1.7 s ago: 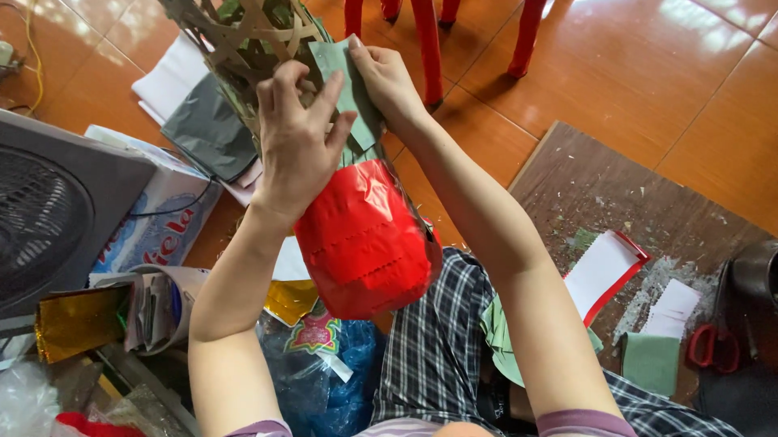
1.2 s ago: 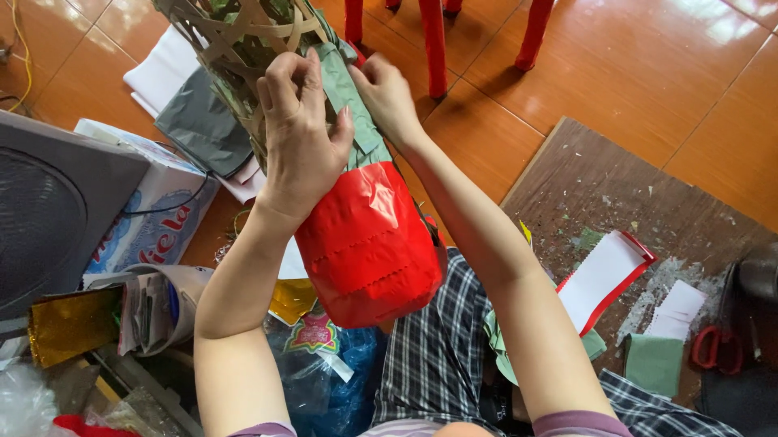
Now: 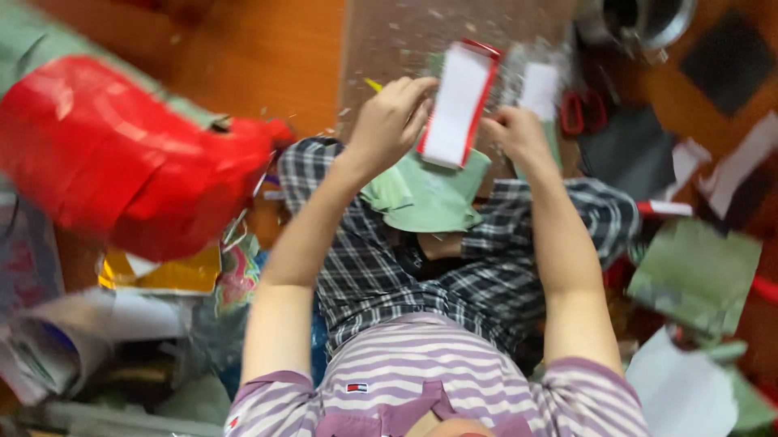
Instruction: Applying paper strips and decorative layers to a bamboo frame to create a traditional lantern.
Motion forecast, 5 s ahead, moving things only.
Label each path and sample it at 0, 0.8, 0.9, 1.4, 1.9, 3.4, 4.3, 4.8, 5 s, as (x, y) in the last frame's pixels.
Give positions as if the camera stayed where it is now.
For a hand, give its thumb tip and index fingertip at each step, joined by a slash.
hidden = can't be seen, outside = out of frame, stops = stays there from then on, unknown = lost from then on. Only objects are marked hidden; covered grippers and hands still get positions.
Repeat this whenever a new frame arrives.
stack of green paper sheets: (428, 194) (415, 189) (412, 201) (415, 231) (423, 235) (431, 244) stops
red paper strip with white back: (458, 104) (453, 106) (453, 109) (458, 107) (455, 111) (444, 103) (432, 101) stops
pair of glue sticks: hidden hidden hidden hidden hidden (655, 38) (460, 90) (461, 142) (455, 168)
left hand: (425, 109)/(430, 85) (409, 229)/(429, 216) (412, 240)/(431, 225) (420, 294)/(438, 276) (458, 297)/(469, 264) (441, 130)/(431, 128) (435, 130)/(434, 124) (428, 135)/(437, 133) (427, 134)/(438, 132)
right hand: (486, 120)/(492, 123) (450, 160)/(452, 146) (450, 161)/(453, 147) (455, 158)/(461, 143) (456, 151)/(464, 142) (672, 46)/(674, 43) (489, 128)/(476, 100) (486, 191)/(480, 157) (491, 217)/(481, 187)

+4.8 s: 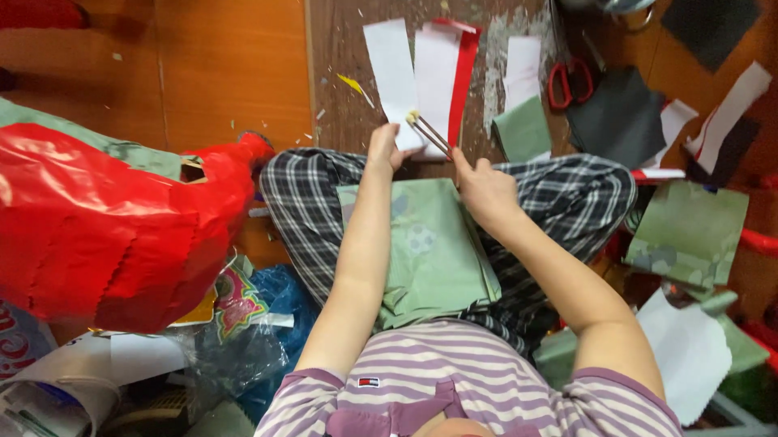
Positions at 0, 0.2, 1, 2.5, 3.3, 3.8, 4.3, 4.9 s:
red paper strip with white back: (394, 83) (397, 82) (391, 77) (388, 76) (335, 134) outside outside outside
pair of glue sticks: (434, 136) (432, 166) (402, 41) outside (570, 2) stops
left hand: (398, 124)/(408, 120) (397, 123)/(408, 119) (389, 119)/(397, 113) (389, 110)/(397, 104) (344, 142)/(330, 124) outside outside outside
right hand: (467, 181)/(455, 147) (475, 208)/(461, 179) (433, 85)/(428, 72) outside (361, 130)/(350, 121) (3, 76)/(11, 85) outside outside

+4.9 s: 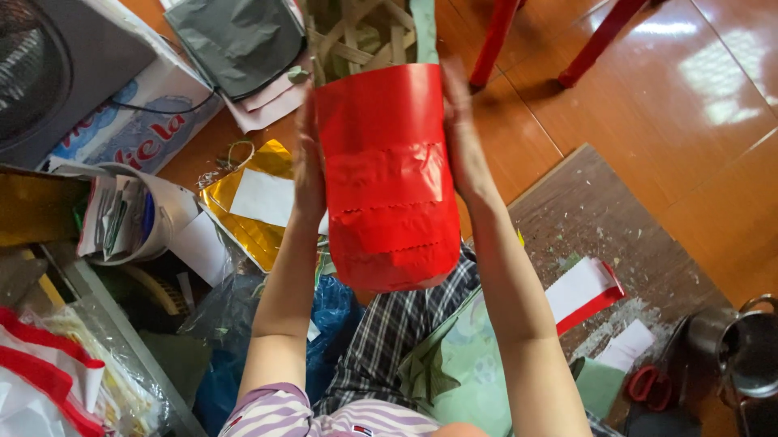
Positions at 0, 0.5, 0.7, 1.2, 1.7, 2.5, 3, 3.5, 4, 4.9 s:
red paper strip with white back: (379, 107) (388, 72) stops
red paper strip with white back: (574, 289) (574, 289) (574, 289) (574, 289) (582, 285) (573, 278) (569, 279) (566, 274) (560, 274) (563, 266)
pair of glue sticks: (733, 364) (733, 364) (733, 364) outside outside (719, 366) (618, 287) (559, 350) (578, 366) (647, 292)
left hand: (313, 134)/(326, 115) (264, 183)/(261, 146) (344, 363)/(355, 320) (603, 315)/(607, 292) (550, 314)/(550, 289) (554, 291)/(554, 285) (552, 305)/(556, 297) (540, 292)/(547, 294) (539, 291)/(545, 295) (539, 284)/(546, 287)
right hand: (459, 103)/(454, 61) (550, 195)/(561, 168) (641, 269)/(663, 255) (770, 405)/outside (776, 382)/(771, 380) (685, 391)/(702, 379) (587, 327)/(610, 308) (539, 403)/(556, 375) (569, 410)/(573, 400) (628, 324)/(638, 316)

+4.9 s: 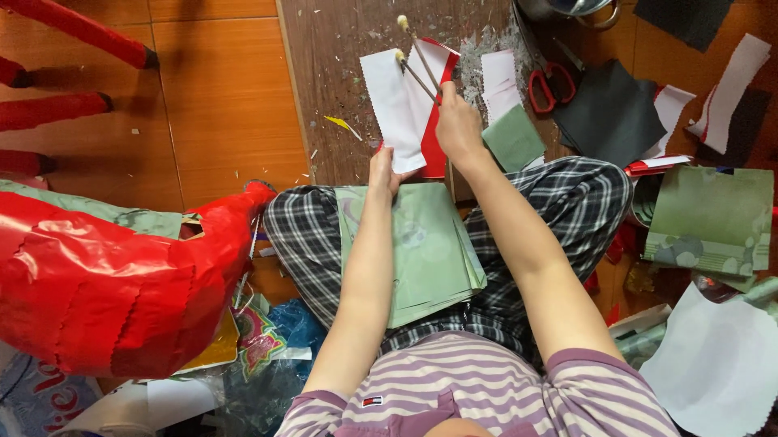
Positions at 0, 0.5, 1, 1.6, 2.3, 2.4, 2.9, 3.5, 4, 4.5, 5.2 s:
red paper strip with white back: (393, 109) (391, 111) (393, 109) (385, 108) (377, 127) (367, 142) (109, 354) outside outside outside outside
pair of glue sticks: (423, 70) (422, 69) (486, 48) (565, 22) stops
left hand: (392, 147)/(401, 139) (391, 148)/(401, 139) (390, 144)/(402, 138) (385, 144)/(372, 133) (344, 160)/(334, 157) (315, 204)/(302, 206) outside outside outside outside outside

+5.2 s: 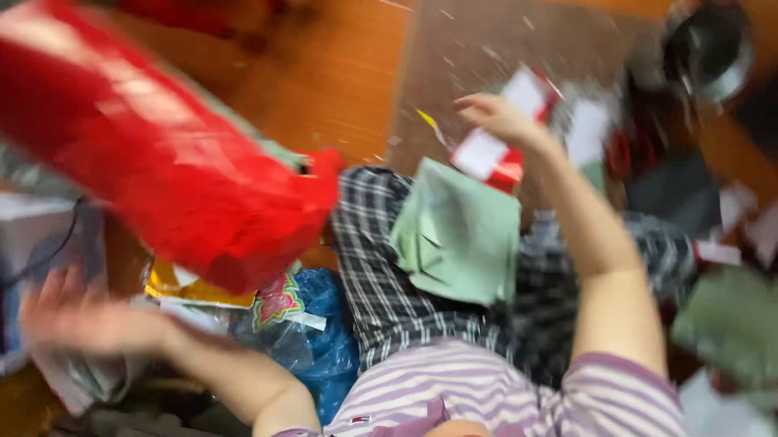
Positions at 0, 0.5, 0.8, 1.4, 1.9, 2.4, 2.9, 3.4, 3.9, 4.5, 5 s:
red paper strip with white back: (501, 127) (501, 127) (533, 114) (527, 115) (523, 114) (508, 114) (518, 120) (500, 108) (526, 108) (535, 107) (619, 135)
red-handled scissors: (632, 146) (632, 146) (632, 146) (632, 146) (632, 146) (632, 146) (604, 154) (565, 199) (535, 176) (544, 177) (586, 150)
left hand: (55, 325)/(36, 296) (548, 136)/(550, 115) (493, 156)/(495, 143) (490, 159)/(479, 154) (480, 144)/(475, 146) (464, 151)/(463, 143) (482, 153)/(472, 145) (471, 149)/(460, 140) (487, 151)/(479, 139) (491, 152)/(486, 138) (488, 144)/(483, 138)
right hand: (461, 117)/(454, 106) (567, 167)/(568, 145) (611, 147)/(616, 127) (615, 125)/(620, 117) (616, 123)/(622, 108) (652, 161)/(651, 157) (625, 156)/(657, 137) (577, 206)/(578, 198) (538, 182)/(537, 184) (544, 180)/(540, 182) (580, 150)/(581, 142)

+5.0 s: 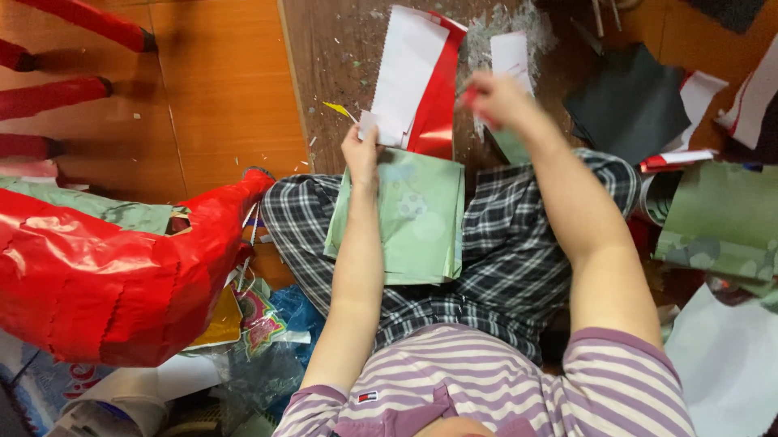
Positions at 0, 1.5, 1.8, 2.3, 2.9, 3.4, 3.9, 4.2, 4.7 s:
small white-backed paper piece: (368, 124) (388, 131) (383, 131) (376, 119) (364, 121) (363, 124) (345, 123) (352, 126) (370, 128)
pair of glue sticks: (607, 15) outside outside outside (403, 140) (379, 160) (392, 149) (385, 149) (374, 152)
red-handled scissors: (475, 100) (570, 95) stops
left hand: (380, 127)/(374, 121) (390, 131)/(382, 124) (386, 126)/(376, 117) (378, 122)/(376, 107) (365, 132)/(358, 110) (375, 147)/(363, 112) (346, 136)/(334, 108) (355, 138)/(343, 110) (367, 145)/(359, 113)
right hand: (463, 106)/(465, 95) (536, 18)/(547, 3) outside (570, 47)/(563, 42) (456, 157)/(443, 138) (439, 169)/(421, 152) (450, 166)/(434, 149) (445, 164)/(430, 145) (440, 170)/(422, 151)

